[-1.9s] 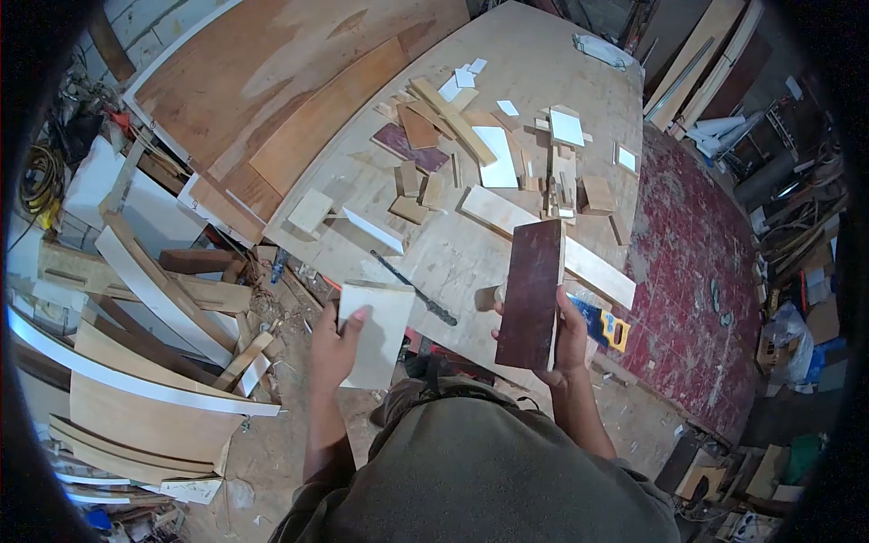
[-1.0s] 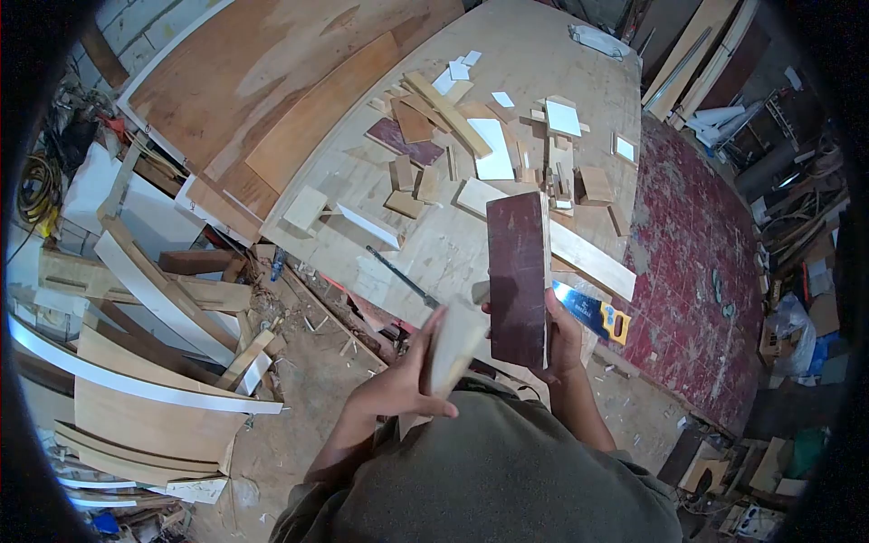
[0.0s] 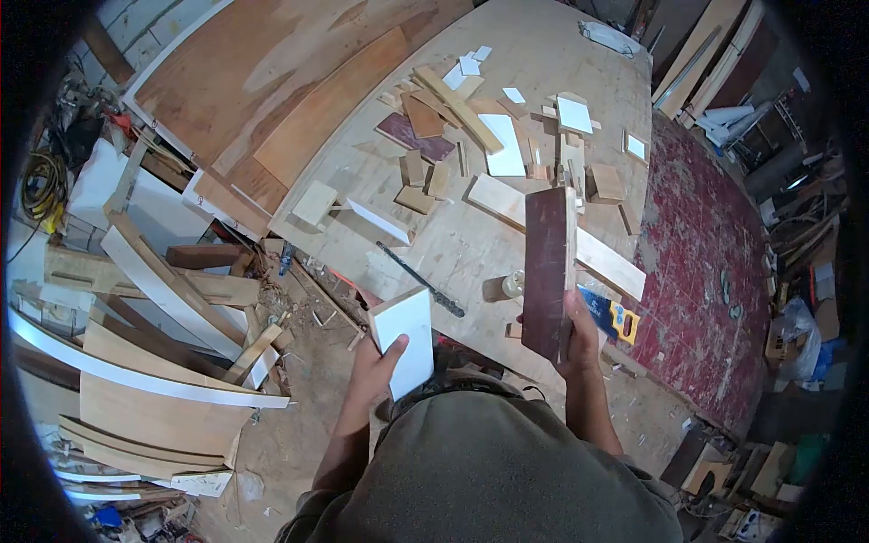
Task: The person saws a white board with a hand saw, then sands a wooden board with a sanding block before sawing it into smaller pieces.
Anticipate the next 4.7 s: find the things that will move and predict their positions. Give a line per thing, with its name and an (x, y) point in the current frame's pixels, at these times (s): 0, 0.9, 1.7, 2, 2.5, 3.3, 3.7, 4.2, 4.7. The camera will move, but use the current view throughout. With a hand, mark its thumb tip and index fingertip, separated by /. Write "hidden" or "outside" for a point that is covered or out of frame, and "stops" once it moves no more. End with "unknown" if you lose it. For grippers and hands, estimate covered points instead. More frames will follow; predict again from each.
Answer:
white-faced plywood board: (405, 341) hidden (416, 316) (350, 308) (351, 323) (420, 364) (409, 299) (398, 266) (403, 243)
maroon sanding block: (549, 273) (399, 314) (540, 250) (543, 271) (548, 281) (487, 323) (435, 324) (389, 283) (387, 265)
left hand: (404, 337)/(400, 323) (411, 333)/(401, 295) (418, 321)/(407, 307) (338, 293)/(333, 284) (325, 309)/(319, 300) (399, 338)/(408, 323) (390, 317)/(406, 311) (371, 266)/(377, 266) (365, 248)/(376, 251)
right hand: (571, 291)/(542, 273) (461, 380)/(429, 341) (547, 286)/(550, 242) (557, 297)/(557, 263) (565, 303)/(561, 274) (510, 370)/(504, 333) (452, 366)/(443, 331) (408, 305)/(420, 260) (404, 287)/(414, 256)

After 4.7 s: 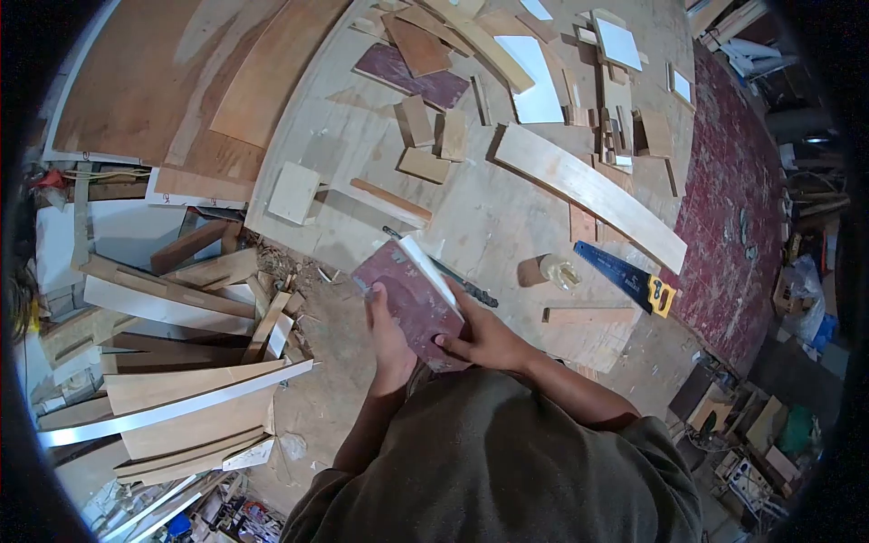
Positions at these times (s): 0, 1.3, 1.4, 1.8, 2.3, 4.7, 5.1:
white-faced plywood board: (426, 269) (475, 236) (478, 231) (511, 168) (553, 133) (541, 139) (541, 139)
maroon sanding block: (411, 304) (507, 233) (509, 230) (532, 168) (533, 138) (510, 146) (510, 146)
left hand: (377, 286)/(390, 273) (410, 295)/(406, 286) (407, 299)/(402, 290) (392, 321)/(390, 323) (371, 347)/(376, 354) (461, 385)/(458, 382) (472, 388)/(471, 384)
right hand: (440, 342)/(444, 285) (522, 246)/(509, 238) (521, 245)/(509, 237) (541, 172)/(535, 170) (535, 145)/(559, 133) (680, 389)/(682, 378) (602, 329)/(604, 309)

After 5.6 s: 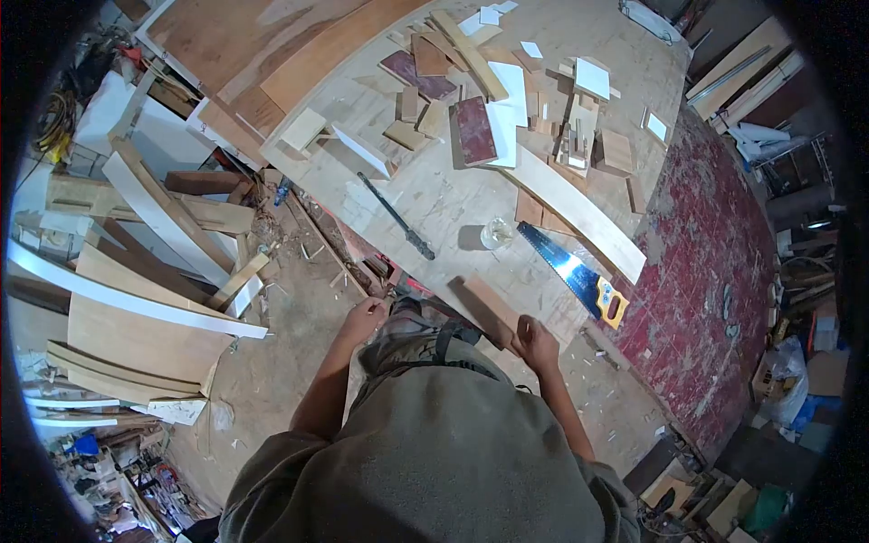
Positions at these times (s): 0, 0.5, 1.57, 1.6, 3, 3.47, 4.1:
thin brown wooden strip: (501, 310) (422, 237) (403, 228) (402, 227) (377, 199) (371, 182) (375, 181)
thin dark blade with wrapped grip: (395, 216) (395, 216) (367, 223) (365, 223) (349, 220) stops
left hand: (382, 307)/(384, 307) (362, 224)/(365, 214) (351, 220)/(357, 214) (348, 221)/(355, 215) (335, 178)/(331, 165) (336, 173)/(334, 159) (335, 165)/(332, 154)
right hand: (515, 334)/(526, 317) (430, 254)/(442, 234) (409, 235)/(418, 218) (407, 233)/(417, 217) (383, 213)/(387, 192) (374, 203)/(383, 187) (390, 204)/(395, 191)

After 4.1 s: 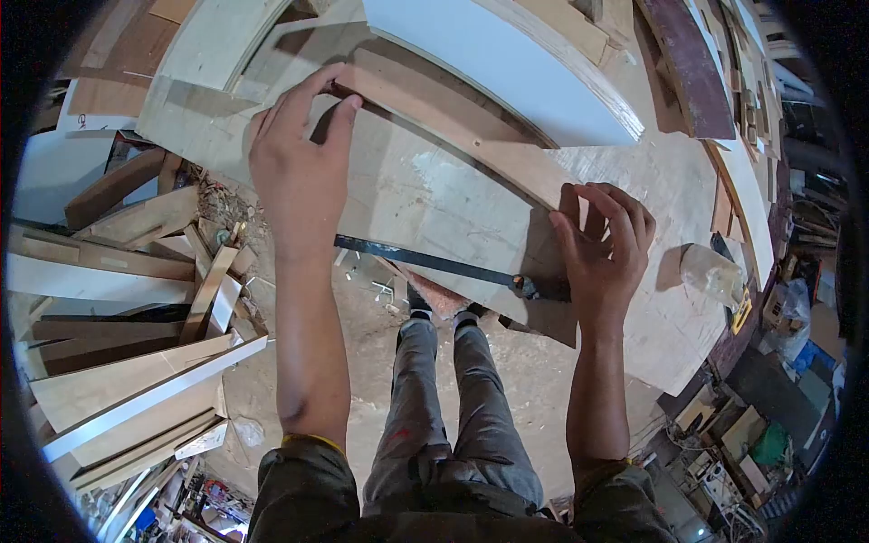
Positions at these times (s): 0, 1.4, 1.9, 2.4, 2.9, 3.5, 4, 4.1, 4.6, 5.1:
thin brown wooden strip: (464, 130) (469, 116) (479, 116) (488, 122) (476, 113) (475, 114) (480, 113) (482, 114) (494, 124) (493, 121)
left hand: (359, 105)/(340, 69) (361, 78)/(334, 53) (361, 80)/(350, 56) (357, 79)/(343, 51) (359, 82)/(345, 53) (362, 78)/(339, 52) (359, 79)/(348, 54) stops
right hand: (556, 218)/(581, 192) (550, 210)/(574, 189) (554, 210)/(576, 190) (559, 212)/(583, 188) (557, 209)/(579, 187) (556, 208)/(579, 187) (555, 208)/(580, 186) (557, 208)/(581, 185) (553, 201)/(589, 161) (547, 197)/(575, 156)

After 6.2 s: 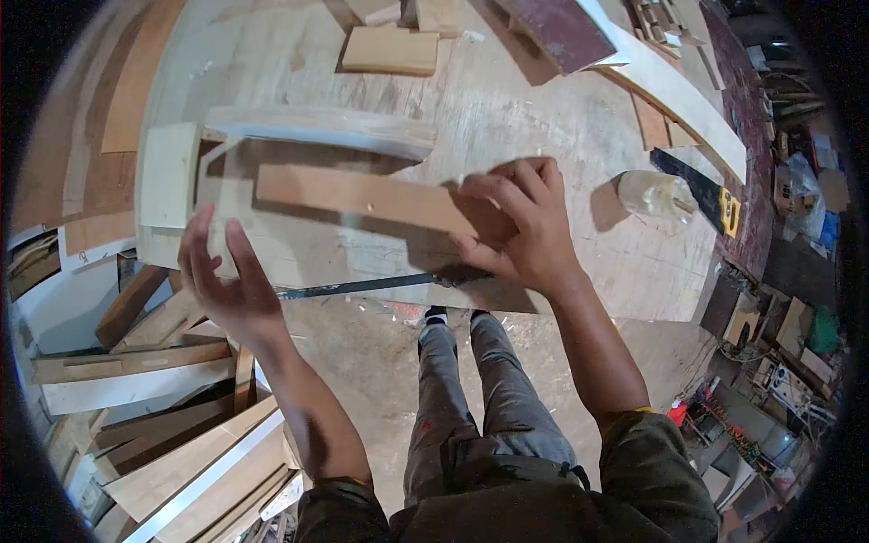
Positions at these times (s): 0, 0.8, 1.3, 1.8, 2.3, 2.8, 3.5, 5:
thin brown wooden strip: (384, 201) outside hidden (752, 437) (666, 394) (705, 320) (707, 279) (709, 280)
hand saw with yellow handle: (698, 189) (698, 189) (698, 189) (698, 189) (698, 189) (698, 189) (696, 195) (749, 303)

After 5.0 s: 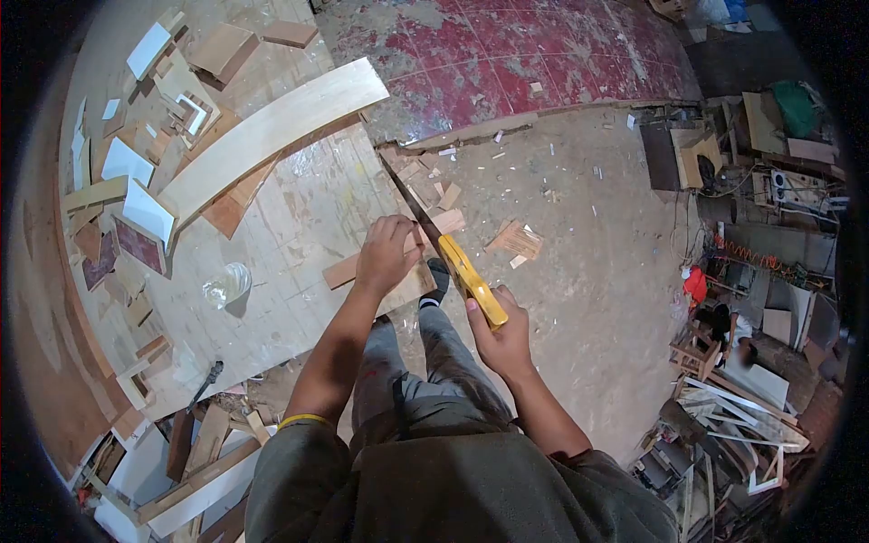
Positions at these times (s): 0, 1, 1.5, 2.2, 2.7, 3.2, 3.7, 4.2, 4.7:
hand saw with yellow handle: (441, 247) (438, 240) (430, 245) (426, 244) (429, 241) (429, 237) (442, 267) (458, 301) (458, 293)
left hand: (422, 249)/(412, 226) (419, 250)/(414, 227) (412, 250)/(411, 226) (379, 202)/(365, 196) (379, 205)/(369, 198) (377, 206)/(369, 203) (374, 206)/(368, 201) (376, 209)/(371, 202) (390, 214)/(381, 201)
right hand: (469, 302)/(473, 306) (462, 296)/(469, 296) (459, 283)/(464, 295) (454, 285)/(459, 298) (454, 291)/(457, 303) (453, 291)/(455, 308) (465, 326)/(467, 344) (483, 366)/(479, 385) (487, 357)/(486, 373)

